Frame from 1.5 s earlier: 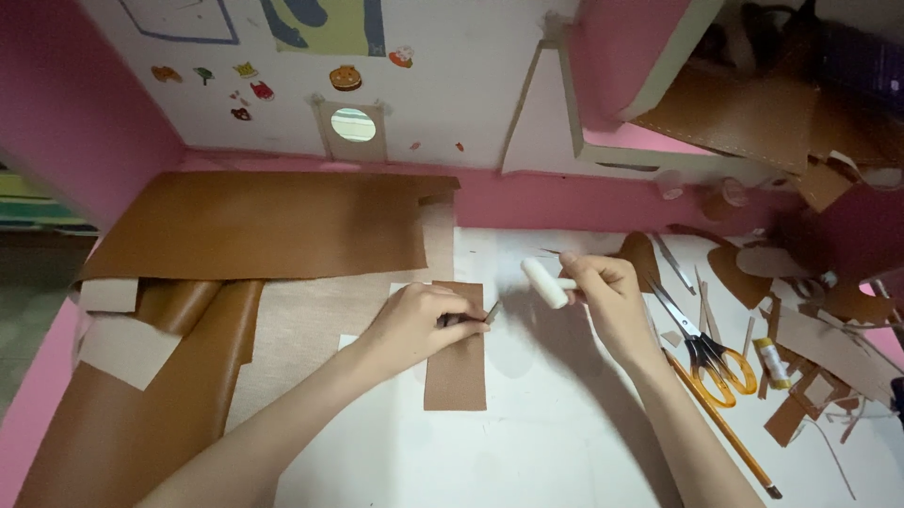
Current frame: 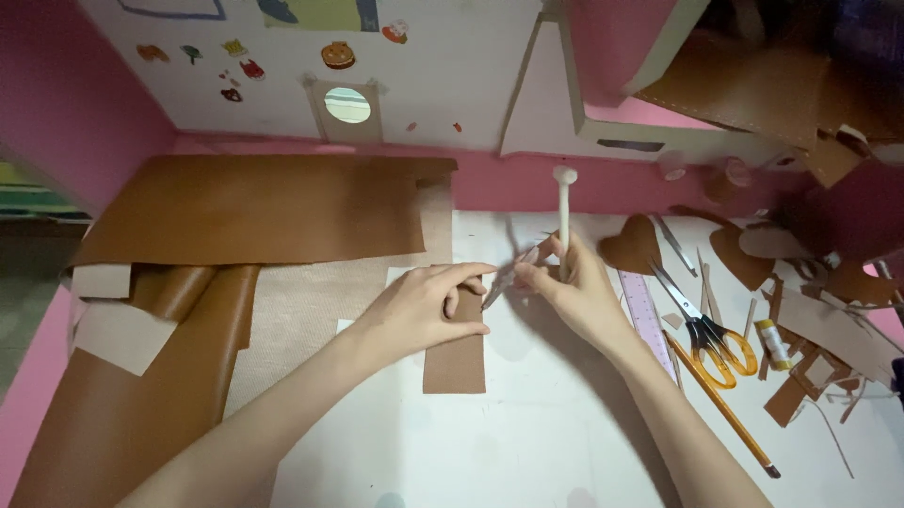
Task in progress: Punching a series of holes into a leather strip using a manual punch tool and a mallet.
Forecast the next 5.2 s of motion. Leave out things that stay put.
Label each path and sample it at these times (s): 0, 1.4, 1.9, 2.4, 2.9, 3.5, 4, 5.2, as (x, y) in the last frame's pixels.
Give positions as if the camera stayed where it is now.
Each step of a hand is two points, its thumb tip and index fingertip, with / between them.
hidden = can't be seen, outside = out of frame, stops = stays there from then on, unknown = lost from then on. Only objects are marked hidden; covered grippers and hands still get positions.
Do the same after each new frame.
small white mallet: (564, 209) (525, 268) (512, 282) (516, 281) (544, 265) (525, 282) (564, 249) (561, 212)
metal hole punch tool: (501, 284) (491, 294) (485, 300) (486, 301) (491, 297) (490, 300) (492, 299) (504, 288)
left hand: (482, 333)/(486, 269) (475, 317)/(483, 299) (475, 315)/(478, 308) (472, 317)/(480, 308) (470, 319)/(476, 307) (474, 318)/(476, 311) (472, 319)/(480, 309) (480, 340)/(490, 282)
right hand: (506, 269)/(527, 261) (491, 302)/(524, 307) (545, 250)/(573, 299) (554, 251)/(567, 297) (570, 255)/(580, 289) (558, 260)/(576, 298) (574, 264)/(575, 280) (512, 266)/(540, 261)

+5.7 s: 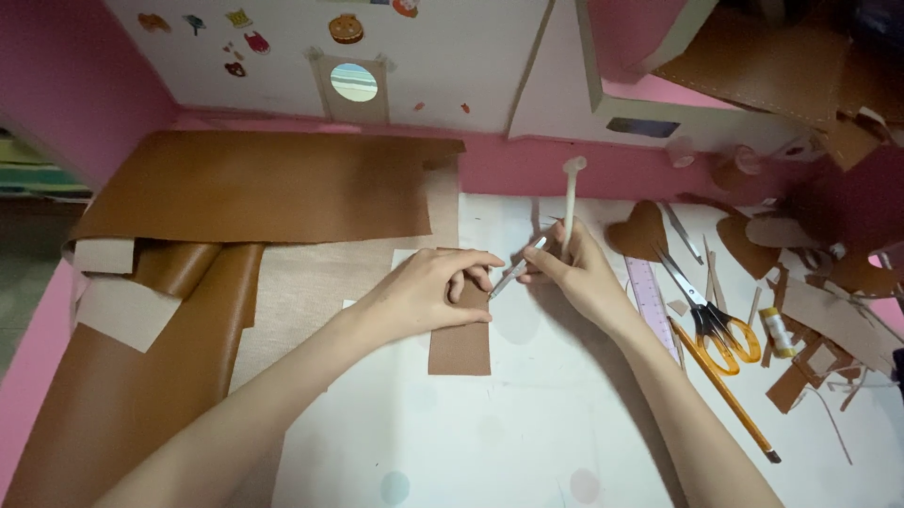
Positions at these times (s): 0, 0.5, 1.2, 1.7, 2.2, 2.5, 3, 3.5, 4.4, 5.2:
small white mallet: (571, 196) (569, 195) (562, 243) (585, 246) (532, 274) (585, 246) (530, 275) (539, 254) (566, 198) (562, 201)
metal hole punch tool: (514, 270) (512, 272) (503, 287) (503, 288) (498, 289) (503, 288) (499, 289) (503, 287) (509, 271) (509, 275)
left hand: (487, 322)/(499, 268) (486, 321)/(497, 270) (481, 306)/(485, 300) (479, 305)/(485, 301) (477, 307)/(483, 302) (479, 307)/(483, 304) (477, 307)/(481, 301) (477, 306)/(483, 300) (489, 329)/(501, 251) (487, 334)/(500, 255)
right hand: (525, 248)/(548, 244) (515, 256)/(545, 250) (589, 215)/(581, 271) (591, 238)/(594, 263) (563, 239)/(582, 285) (581, 237)/(591, 269) (551, 245)/(573, 294) (559, 236)/(571, 281) (522, 246)/(547, 258) (519, 248)/(552, 259)

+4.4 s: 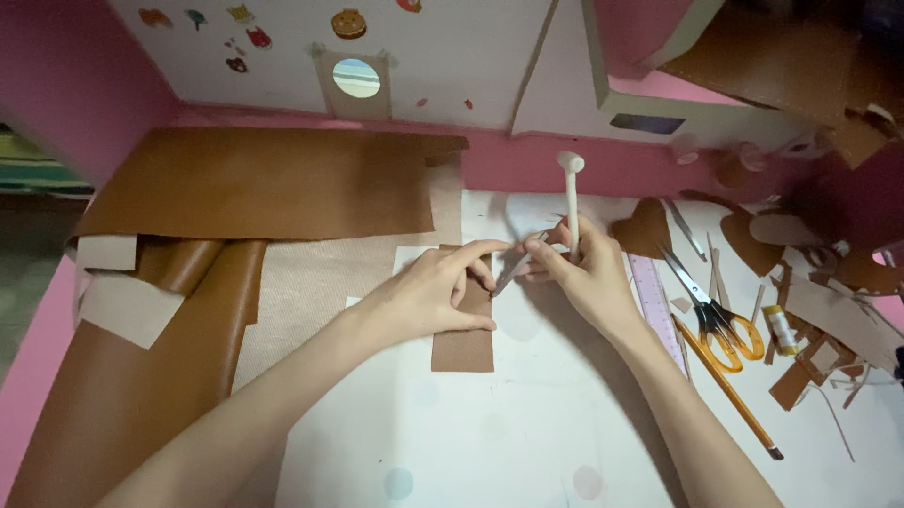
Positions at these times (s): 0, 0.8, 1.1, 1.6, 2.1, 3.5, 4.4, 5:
small white mallet: (571, 195) (566, 197) (562, 203) (494, 252) (515, 282) (571, 255) (526, 276) (566, 207)
metal hole punch tool: (513, 268) (513, 271) (508, 280) (496, 285) (495, 292) (501, 287) (494, 290) (499, 282)
left hand: (492, 326)/(505, 248) (491, 331)/(503, 252) (494, 330)/(506, 256) (498, 303)/(492, 291) (484, 306)/(489, 303) stops
right hand: (526, 243)/(551, 254) (523, 244)/(556, 255) (520, 258)/(557, 266) (527, 256)/(532, 269) (527, 237)/(545, 288) (578, 251)/(586, 276) (541, 239)/(565, 291) (525, 274)/(549, 272)

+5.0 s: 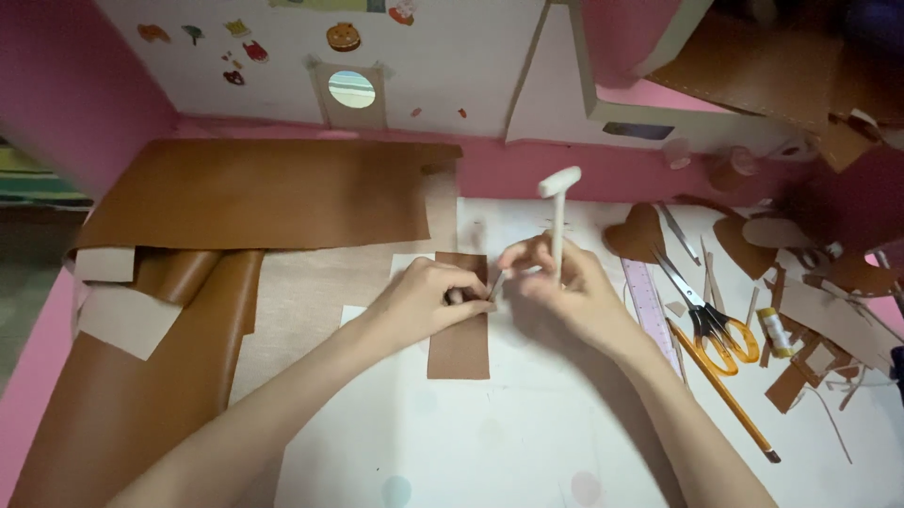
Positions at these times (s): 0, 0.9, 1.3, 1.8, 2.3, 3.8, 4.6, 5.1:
small white mallet: (559, 212) (572, 197) (556, 198) (528, 231) (553, 244) (523, 278) (540, 280) (534, 284)
metal hole punch tool: (496, 286) (514, 277) (512, 283) (504, 283) (501, 295) stops
left hand: (483, 308)/(486, 304) (491, 329)/(501, 273) (493, 328)/(502, 274) (483, 309)/(495, 296) (480, 315)/(486, 306) stops
right hand: (520, 279)/(544, 277) (533, 263)/(553, 252) (524, 275)/(547, 260) (507, 291)/(535, 287) (582, 242)/(580, 277) (545, 248)/(556, 298) (550, 252)/(547, 284) (540, 245)/(560, 295)

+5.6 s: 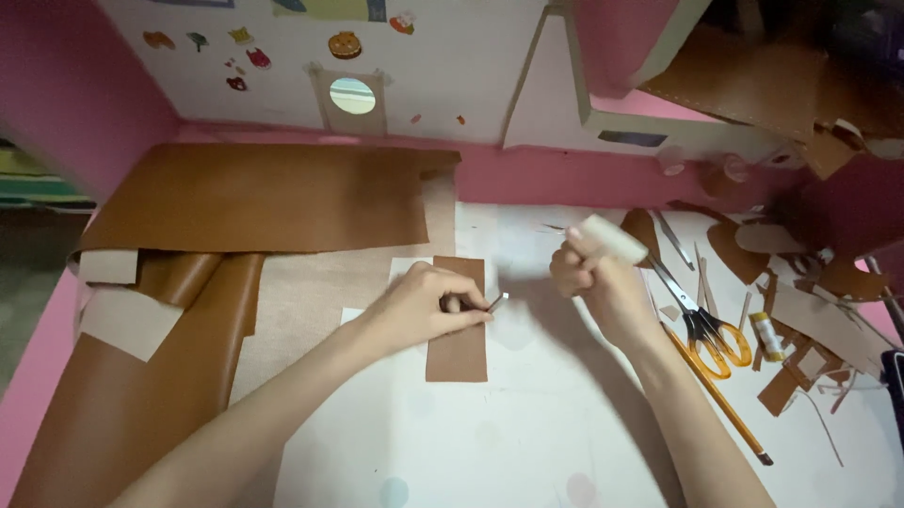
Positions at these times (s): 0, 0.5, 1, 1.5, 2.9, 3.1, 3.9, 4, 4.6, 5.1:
small white mallet: (607, 241) (518, 294) (554, 240) (565, 215) (505, 268) (605, 250) (520, 299) (560, 286) (518, 298) (602, 254)
left hand: (477, 319)/(483, 316) (474, 323)/(481, 319) (482, 320)/(486, 304) (481, 348)/(485, 303) (491, 326)/(488, 313) stops
right hand: (571, 257)/(572, 264) (541, 254)/(543, 299) (505, 296)/(540, 294) (511, 264)/(534, 267) (537, 265)/(548, 291) (589, 243)/(585, 282) (550, 279)/(550, 303) (574, 271)/(552, 282) (548, 281)/(561, 305) (566, 270)/(574, 284)

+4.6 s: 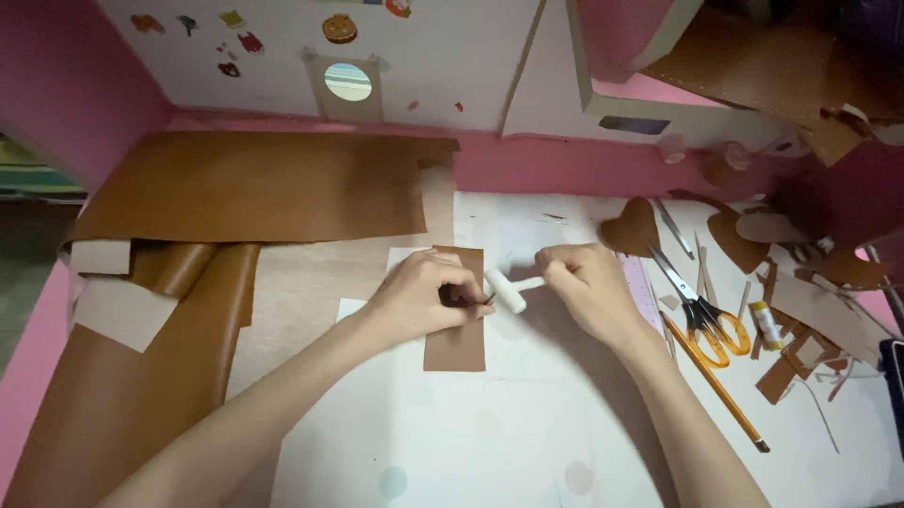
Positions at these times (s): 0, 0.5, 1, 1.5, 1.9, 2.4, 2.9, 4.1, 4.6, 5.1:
small white mallet: (518, 286) (603, 242) (537, 255) (560, 206) (566, 201) (559, 207) (539, 248) (533, 292) (533, 281) (575, 260)
metal hole punch tool: (489, 298) (499, 294) (498, 290) (505, 284) (505, 282) (504, 288) (498, 292) (494, 305) stops
left hand: (481, 317)/(480, 307) (485, 315)/(481, 307) (486, 315)/(483, 305) (486, 342)/(491, 284) (484, 343)/(489, 282) (483, 342)/(488, 284) (483, 313)/(482, 301) (477, 330)/(480, 318) stops
right hand: (549, 269)/(562, 293) (567, 259)/(575, 272) (489, 300)/(498, 283) (517, 256)/(542, 262) (521, 254)/(547, 256) (508, 259)/(536, 263) (496, 283)/(521, 278) (548, 265)/(542, 279) (543, 243)/(548, 292) (554, 262)/(554, 275)

